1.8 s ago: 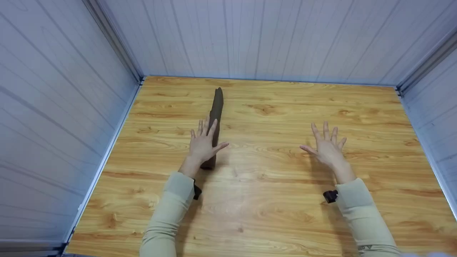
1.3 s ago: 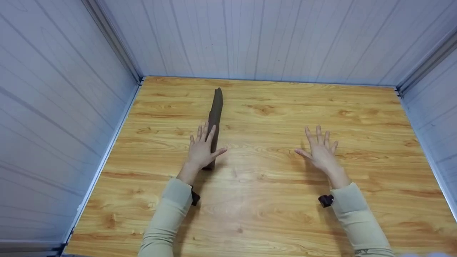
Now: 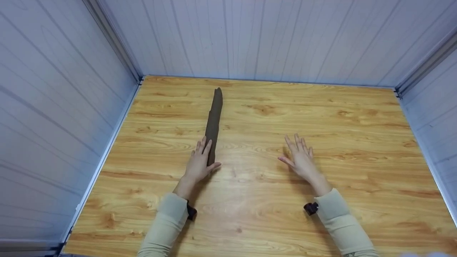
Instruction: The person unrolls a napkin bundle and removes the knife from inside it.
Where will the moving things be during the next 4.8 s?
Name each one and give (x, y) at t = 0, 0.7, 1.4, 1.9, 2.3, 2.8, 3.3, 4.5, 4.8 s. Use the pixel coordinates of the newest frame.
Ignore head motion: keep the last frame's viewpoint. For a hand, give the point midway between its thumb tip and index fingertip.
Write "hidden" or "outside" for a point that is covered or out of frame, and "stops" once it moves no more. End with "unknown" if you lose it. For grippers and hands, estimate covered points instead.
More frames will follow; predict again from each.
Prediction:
left hand: (214, 150) (212, 153) (212, 152) (211, 151) (210, 151) (209, 150) (207, 149) (200, 147) (200, 147)
right hand: (280, 145) (270, 149) (262, 148) (256, 150) (251, 150) (247, 150) unknown

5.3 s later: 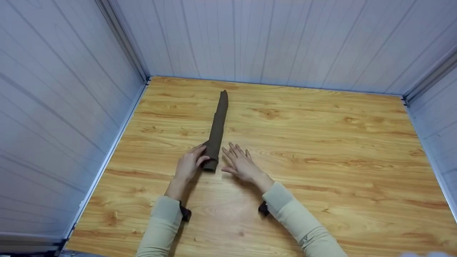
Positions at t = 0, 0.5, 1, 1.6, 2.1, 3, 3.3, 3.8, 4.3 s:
left hand: (205, 150) (205, 150) (202, 151) (197, 151) (192, 151) (188, 149) (189, 148) (193, 150) (195, 153)

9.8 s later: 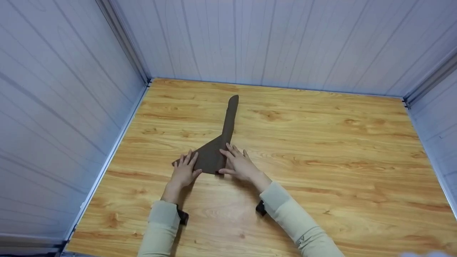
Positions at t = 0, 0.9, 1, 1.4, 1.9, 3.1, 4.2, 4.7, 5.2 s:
right hand: (217, 158) (226, 161) (227, 162) (228, 162) (222, 159) (211, 158) unknown

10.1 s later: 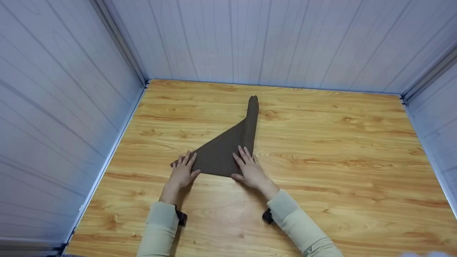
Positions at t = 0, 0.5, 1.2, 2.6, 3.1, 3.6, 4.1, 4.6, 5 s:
right hand: (230, 163) (234, 164) (240, 164) (251, 165) (251, 164) (242, 160) unknown

